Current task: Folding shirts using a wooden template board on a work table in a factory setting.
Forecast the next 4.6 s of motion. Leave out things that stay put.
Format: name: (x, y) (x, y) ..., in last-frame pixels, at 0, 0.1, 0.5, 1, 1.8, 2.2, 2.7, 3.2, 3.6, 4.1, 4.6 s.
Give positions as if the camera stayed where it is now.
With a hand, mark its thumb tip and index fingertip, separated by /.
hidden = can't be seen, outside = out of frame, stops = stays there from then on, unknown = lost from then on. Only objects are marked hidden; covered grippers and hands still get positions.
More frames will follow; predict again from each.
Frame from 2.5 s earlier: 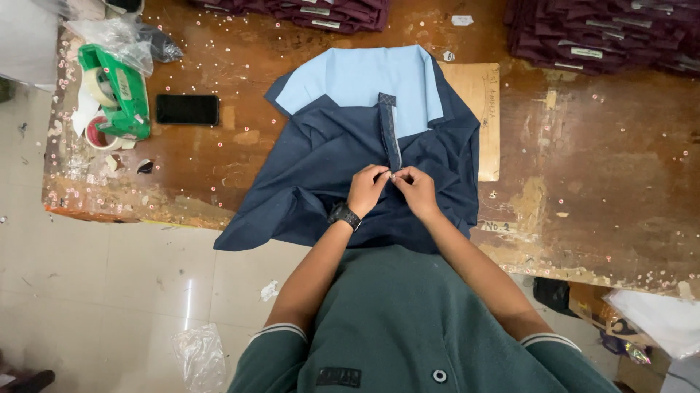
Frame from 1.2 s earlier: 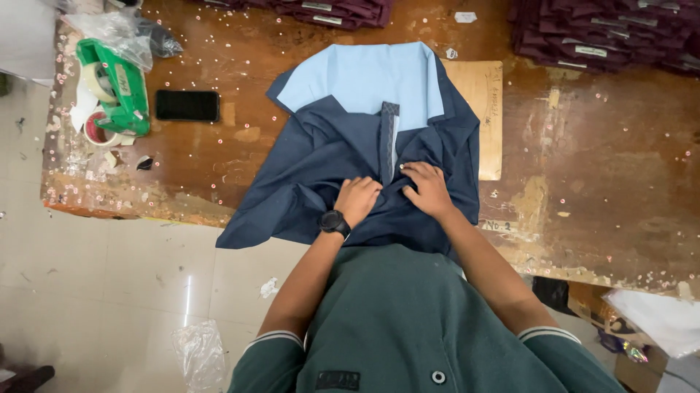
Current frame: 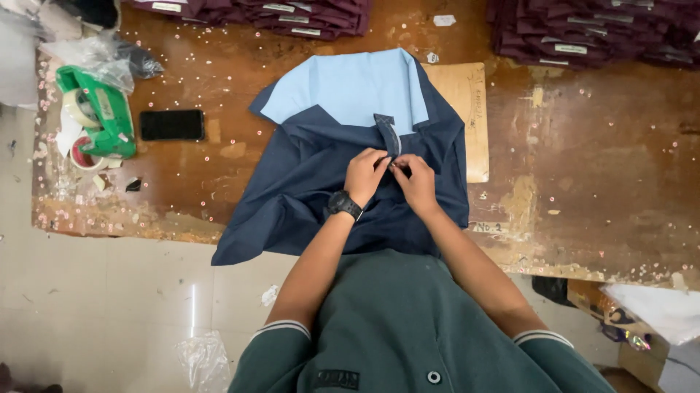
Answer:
left hand: (388, 158)/(387, 155) (388, 161)/(387, 157) (387, 170)/(389, 168) (387, 173)/(390, 171) (383, 168)/(385, 166) (383, 168)/(387, 167) (390, 174)/(394, 172) (383, 175)/(384, 175) (377, 173)/(380, 174) (376, 169)/(375, 169) (375, 171)/(372, 160)
right hand: (393, 169)/(395, 163) (394, 171)/(395, 164) (394, 175)/(395, 172) (396, 176)/(401, 173) (391, 176)/(391, 174) (389, 176)/(390, 174) (393, 178)/(398, 154) (385, 181)/(378, 168) (388, 174)/(382, 165) (392, 163)/(399, 150) (390, 164)/(393, 152)

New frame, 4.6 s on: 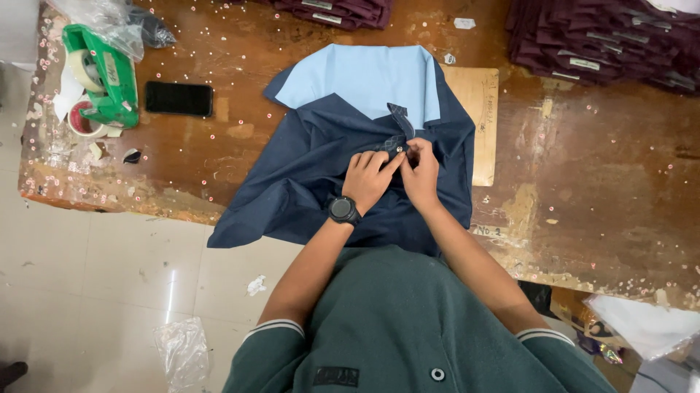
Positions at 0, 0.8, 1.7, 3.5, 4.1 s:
navy shirt with light blue lining: (360, 151) (360, 152) (425, 1) (569, 359) (365, 122)
left hand: (393, 159)/(390, 148) (304, 197)/(289, 176) (223, 72)/(236, 41) (416, 316)/(416, 307) (236, 190)/(216, 176)
right hand: (404, 155)/(409, 144) (409, 221)/(416, 205) (648, 141)/(630, 108) outside (386, 151)/(394, 129)

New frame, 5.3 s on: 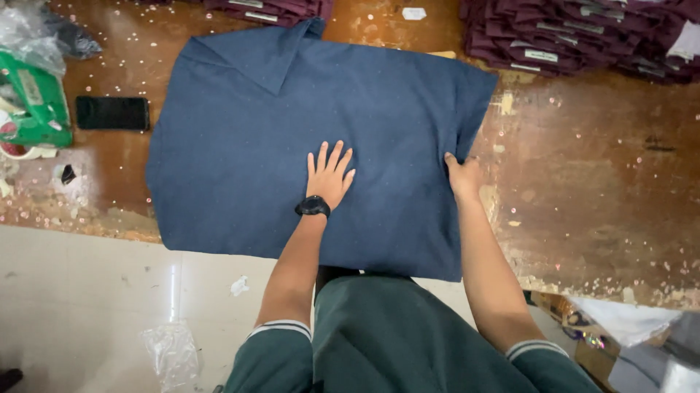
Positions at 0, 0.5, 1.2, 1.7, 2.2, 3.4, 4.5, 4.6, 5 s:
navy shirt with light blue lining: (323, 153) (323, 171) (242, 166) (242, 166) (242, 166) (316, 162) (334, 142) (334, 142) (327, 139)
wooden template board: hidden (532, 151) (392, 183) (184, 162) (194, 157) (152, 154) stops
left hand: (352, 173)/(350, 153) (355, 179)/(352, 155) (198, 217)/(187, 203) (116, 199)/(106, 182) (113, 191)/(109, 177) (156, 141)/(141, 125) (221, 93)/(216, 76) (221, 73)/(213, 44) (183, 40)/(185, 38)
right hand: (445, 158)/(461, 162) (582, 188)/(587, 192) (459, 186)/(462, 187) (227, 125)/(230, 116) (411, 298)/(422, 305) (452, 242)/(472, 247) (451, 151)/(466, 137) (440, 115)/(452, 94) (442, 101)/(445, 91)

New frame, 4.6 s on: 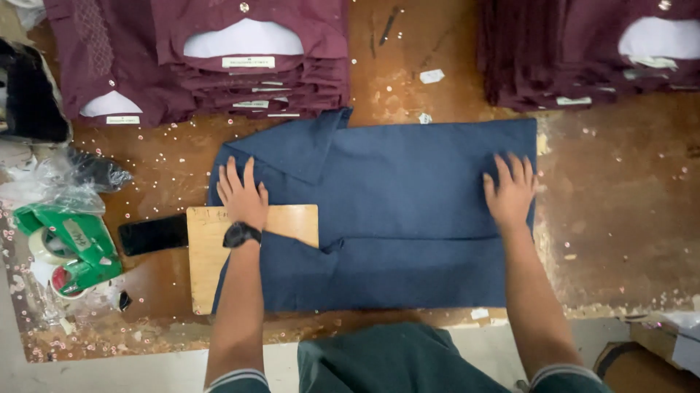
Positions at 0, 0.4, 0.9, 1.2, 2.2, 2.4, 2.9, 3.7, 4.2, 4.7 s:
navy shirt with light blue lining: (383, 216) (377, 220) (367, 259) (367, 269) (375, 271) (375, 271) (360, 260) (315, 285) (272, 283) (252, 275)
wooden template board: (246, 249) (246, 249) (246, 249) (246, 249) (246, 249) (246, 249) (246, 249) (246, 249) (246, 249) (191, 273)
left hand: (262, 183)/(250, 161) (226, 171)/(227, 167) (230, 289)/(210, 275) (239, 285)/(222, 266) (364, 298)/(352, 283) (454, 308)/(446, 287) (511, 313)/(516, 288) (416, 338)/(389, 325) (262, 323)/(273, 308) (214, 326)/(220, 322)
right hand: (488, 177)/(499, 158) (486, 161)/(489, 153) (486, 288)/(496, 275) (327, 271)/(327, 251) (528, 260)/(537, 250) (581, 253)/(595, 243) (514, 215)/(517, 205) (434, 284)/(428, 282) (198, 298)/(209, 282) (227, 240)/(235, 217)

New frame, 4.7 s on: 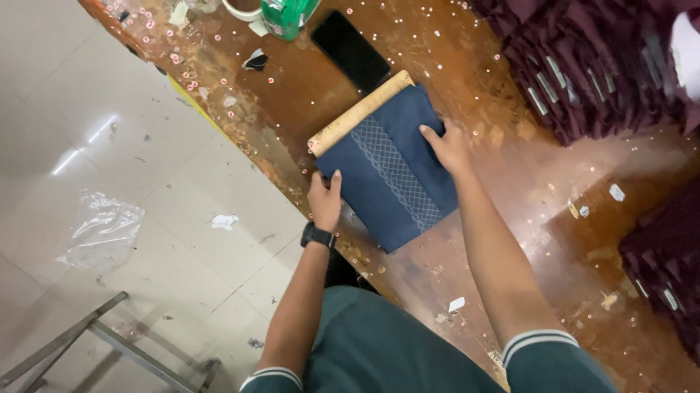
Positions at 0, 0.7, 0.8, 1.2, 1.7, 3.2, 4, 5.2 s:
navy shirt with light blue lining: (392, 169) (420, 213) (418, 208) (416, 200) (416, 202) (421, 198) (470, 286) outside
wooden template board: (361, 112) (415, 269) (415, 262) (414, 248) (412, 255) (544, 248) (546, 231) (546, 231)
left hand: (333, 170)/(325, 170) (364, 271)/(368, 257) (367, 263)/(362, 250) (375, 253)/(365, 240) (369, 246)/(360, 235) (367, 221)/(352, 203) (437, 283)/(447, 264) outside
right hand: (422, 126)/(436, 117) (485, 249)/(484, 231) (477, 246)/(480, 231) (470, 227)/(477, 213) (465, 223)/(465, 215) (512, 286)/(524, 285) (476, 322)/(480, 304) outside

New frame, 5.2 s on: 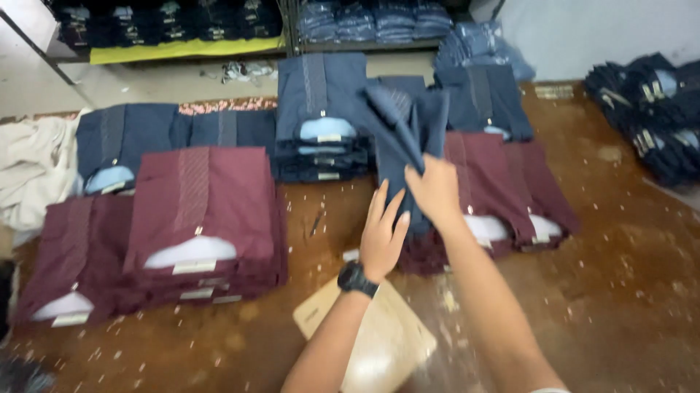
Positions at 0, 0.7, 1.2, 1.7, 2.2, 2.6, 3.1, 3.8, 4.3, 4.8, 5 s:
navy shirt with light blue lining: (407, 147) (394, 105) (400, 111) (400, 111) hidden hidden hidden hidden hidden hidden hidden
wooden template board: (372, 333) (372, 333) (364, 327) (358, 343) stops
left hand: (404, 213)/(402, 190) (382, 190)/(381, 183) (332, 373)/(330, 359) outside outside outside outside unknown
right hand: (407, 168)/(419, 175) (409, 116)/(415, 109) (378, 281)/(374, 279) outside outside outside outside outside outside outside outside

